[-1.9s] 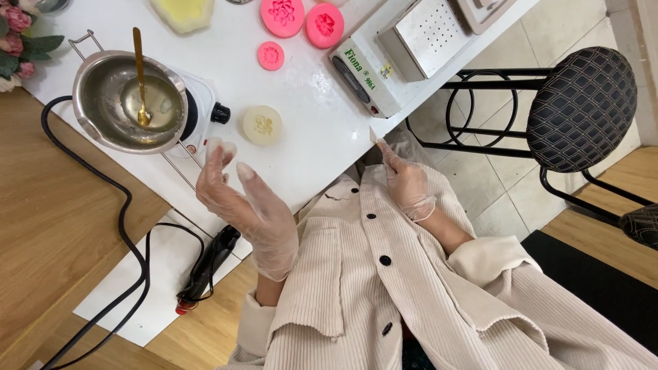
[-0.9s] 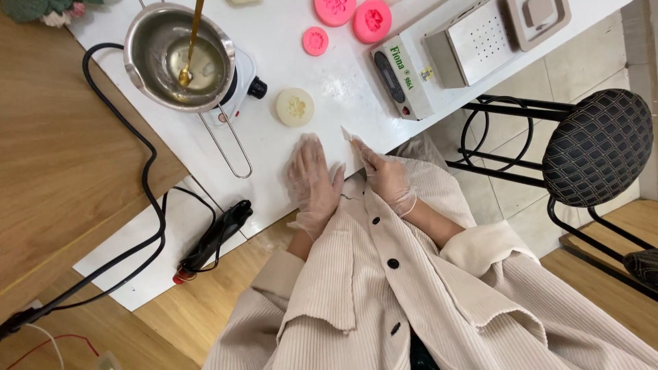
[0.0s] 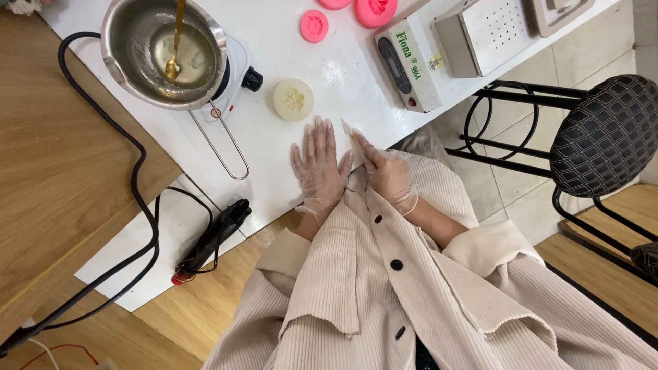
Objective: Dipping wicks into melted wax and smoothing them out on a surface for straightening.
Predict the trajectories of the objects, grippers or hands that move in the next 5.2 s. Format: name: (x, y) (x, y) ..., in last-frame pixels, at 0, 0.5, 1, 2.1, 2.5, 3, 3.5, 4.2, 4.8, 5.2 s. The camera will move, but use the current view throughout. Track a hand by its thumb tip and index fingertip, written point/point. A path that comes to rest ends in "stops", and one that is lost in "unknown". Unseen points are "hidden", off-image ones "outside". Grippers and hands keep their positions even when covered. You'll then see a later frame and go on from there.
yellow-handled palette knife: (351, 134) (347, 136) (345, 139) (154, 32) (150, 68) (156, 60) (158, 53) (175, 82) (168, 67) (201, 39)
left hand: (350, 152)/(327, 123) (351, 153)/(328, 123) (352, 153)/(324, 120) (76, 95)/(158, 53) (76, 91)/(135, 39) (85, 92)/(128, 38) (59, 89)/(125, 40) (96, 95)/(128, 29) (10, 82)/(137, 34) (16, 87)/(139, 47)
right hand: (364, 156)/(358, 131) (360, 158)/(352, 133) (357, 160)/(349, 136) (197, 68)/(161, 41) (200, 69)/(153, 38) (212, 74)/(159, 44) (221, 69)/(169, 48) (238, 91)/(175, 66) (230, 90)/(181, 57) (226, 64)/(201, 33)

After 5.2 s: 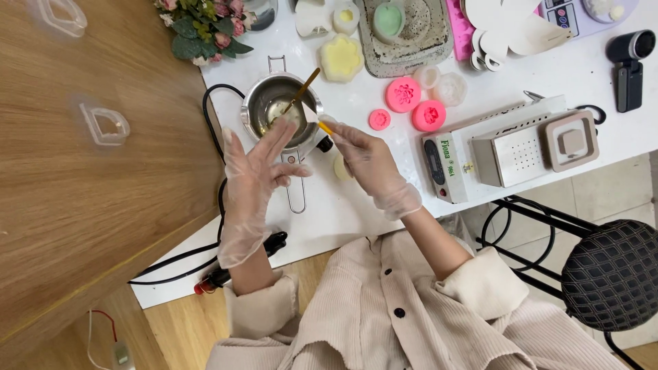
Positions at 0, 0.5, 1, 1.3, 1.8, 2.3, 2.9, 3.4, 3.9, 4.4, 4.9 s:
yellow-handled palette knife: (322, 124) (307, 141) (326, 153) (304, 150) (414, 215) (406, 169) (402, 153) (392, 144) (395, 147) (409, 153) (397, 161)
round cream silicone mold: (341, 168) (341, 168) (341, 168) (341, 168) (341, 168) (341, 168) (349, 165) (348, 164) (355, 153) (362, 97) (367, 100)
left hand: (223, 132)/(279, 119) (275, 176)/(297, 173) (281, 177)/(308, 182) (280, 176)/(306, 179) (276, 177)/(304, 174) (281, 213)/(264, 191) (361, 180)/(337, 150) (359, 177)/(335, 146) (369, 165)/(338, 135) (368, 116)/(354, 77) (363, 121)/(363, 79)
right hand: (332, 143)/(323, 121) (336, 165)/(313, 138) (347, 174)/(333, 154) (319, 161)/(312, 155) (418, 230)/(417, 214) (412, 196)/(415, 170) (409, 181)/(407, 152) (407, 169)/(399, 142) (409, 173)/(402, 144) (411, 178)/(412, 152) (405, 192)/(401, 162)

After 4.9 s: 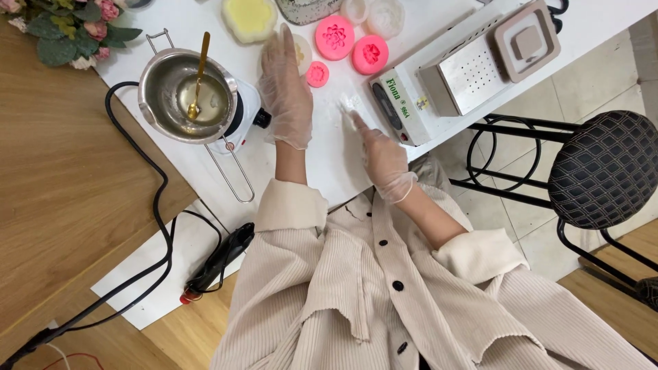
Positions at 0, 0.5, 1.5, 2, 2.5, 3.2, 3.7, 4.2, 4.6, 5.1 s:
yellow-handled palette knife: (352, 114) (347, 141) (345, 146) (196, 116) (193, 94) (163, 83) (176, 170) (243, 146) (338, 188) (296, 193)
round cream silicone mold: (298, 52) (280, 57) stops
left hand: (302, 78)/(282, 28) (332, 126)/(314, 99) (345, 161)/(323, 135) (197, 136)/(157, 118) (146, 113)/(157, 91) (112, 126)/(149, 95) (84, 186)/(104, 125) (83, 224)/(92, 151) (312, 269)/(303, 243) (298, 206)/(267, 216)
right hand: (369, 145)/(356, 113) (359, 160)/(348, 133) (355, 163)/(344, 144) (222, 130)/(198, 108) (215, 104)/(197, 85) (212, 104)/(172, 81) (227, 159)/(174, 154) (280, 144)/(244, 135) (350, 189)/(333, 182) (317, 190)/(296, 183)

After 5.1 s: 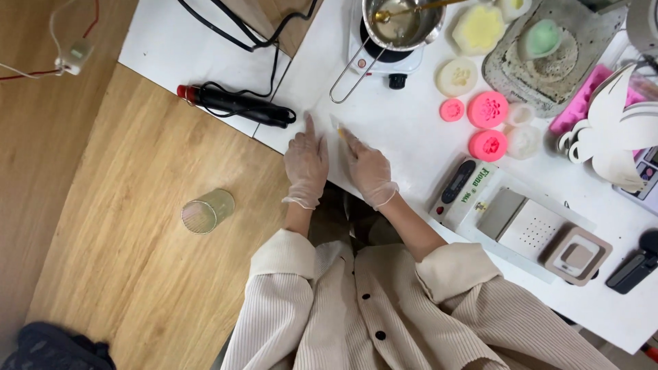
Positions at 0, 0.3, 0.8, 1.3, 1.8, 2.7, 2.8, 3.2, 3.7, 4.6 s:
yellow-handled palette knife: (340, 131) (385, 120) (343, 114) (334, 109) (334, 123) outside outside outside outside (423, 56)
steel melting pot with wire handle: (402, 14) (402, 14) (402, 14) (402, 14) (402, 14) (402, 14) (402, 14) (402, 14) (402, 14) outside
left hand: (324, 139)/(302, 115) (320, 128)/(303, 100) (318, 121)/(305, 93) (324, 118)/(315, 90) (326, 130)/(322, 104) outside outside outside outside (357, 49)/(371, 77)
right hand: (353, 148)/(349, 126) (388, 144)/(389, 118) (352, 140)/(352, 120) (339, 131)/(339, 116) (341, 144)/(338, 121) (418, 26)/outside (418, 24)/outside (427, 3)/outside (435, 7)/outside (426, 85)/(430, 53)

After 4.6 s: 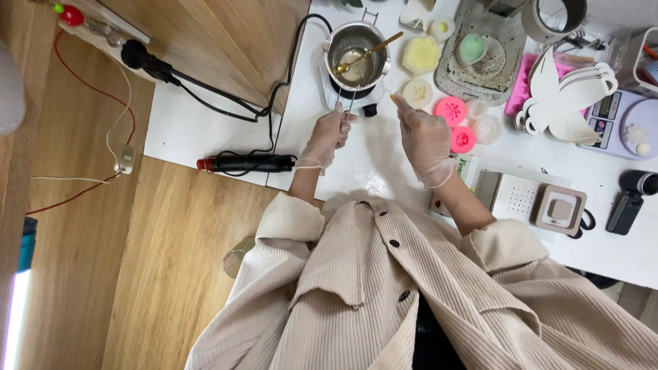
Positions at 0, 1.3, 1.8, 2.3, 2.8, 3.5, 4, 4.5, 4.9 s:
yellow-handled palette knife: (391, 96) (355, 164) (338, 161) (344, 173) (336, 181) (350, 189) (327, 196) (367, 180) (370, 92)
steel melting pot with wire handle: (357, 56) (359, 75) stops
left hand: (339, 106)/(356, 121) (331, 177)/(316, 164) (329, 182)/(314, 152) (334, 186)/(326, 165) (330, 196)/(312, 176) (339, 202)/(321, 184) (331, 207)/(308, 188) (358, 196)/(345, 169) (347, 89)/(364, 93)
right hand: (401, 114)/(396, 92) (365, 174)/(361, 162) (346, 176)/(341, 158) (356, 189)/(348, 170) (346, 195)/(338, 175) (359, 198)/(351, 186) (337, 204)/(331, 194) (378, 192)/(366, 178) (392, 118)/(377, 92)

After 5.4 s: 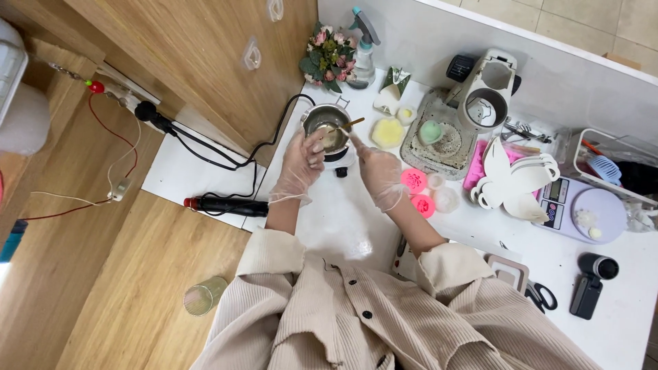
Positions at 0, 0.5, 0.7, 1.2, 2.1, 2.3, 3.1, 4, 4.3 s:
yellow-handled palette knife: (345, 133) (350, 141) (344, 145) (383, 191) (376, 219) (361, 221) (346, 206) (342, 203) (346, 213)
steel melting pot with wire handle: (327, 129) (327, 129) (327, 129) (327, 129) (327, 129) (327, 129) (325, 187) (324, 173) (327, 172)
white electric hot plate: (334, 157) (334, 157) (334, 157) (333, 159) (331, 199) (327, 206) (325, 198) stops
left hand: (300, 129)/(323, 134) (320, 173)/(342, 185) (317, 210)/(329, 218) (310, 167)/(318, 163) (307, 205)/(309, 202) (304, 216)/(309, 212) (312, 225)/(316, 238) (315, 211)/(317, 223) (316, 211)/(318, 223)
right hand: (362, 157)/(348, 134) (372, 164)/(355, 141) (370, 166)/(355, 142) (385, 204)/(381, 196) (379, 230)/(373, 220) (368, 233)/(358, 231) (354, 222)/(353, 208) (347, 215)/(346, 214) (350, 225)/(347, 224)

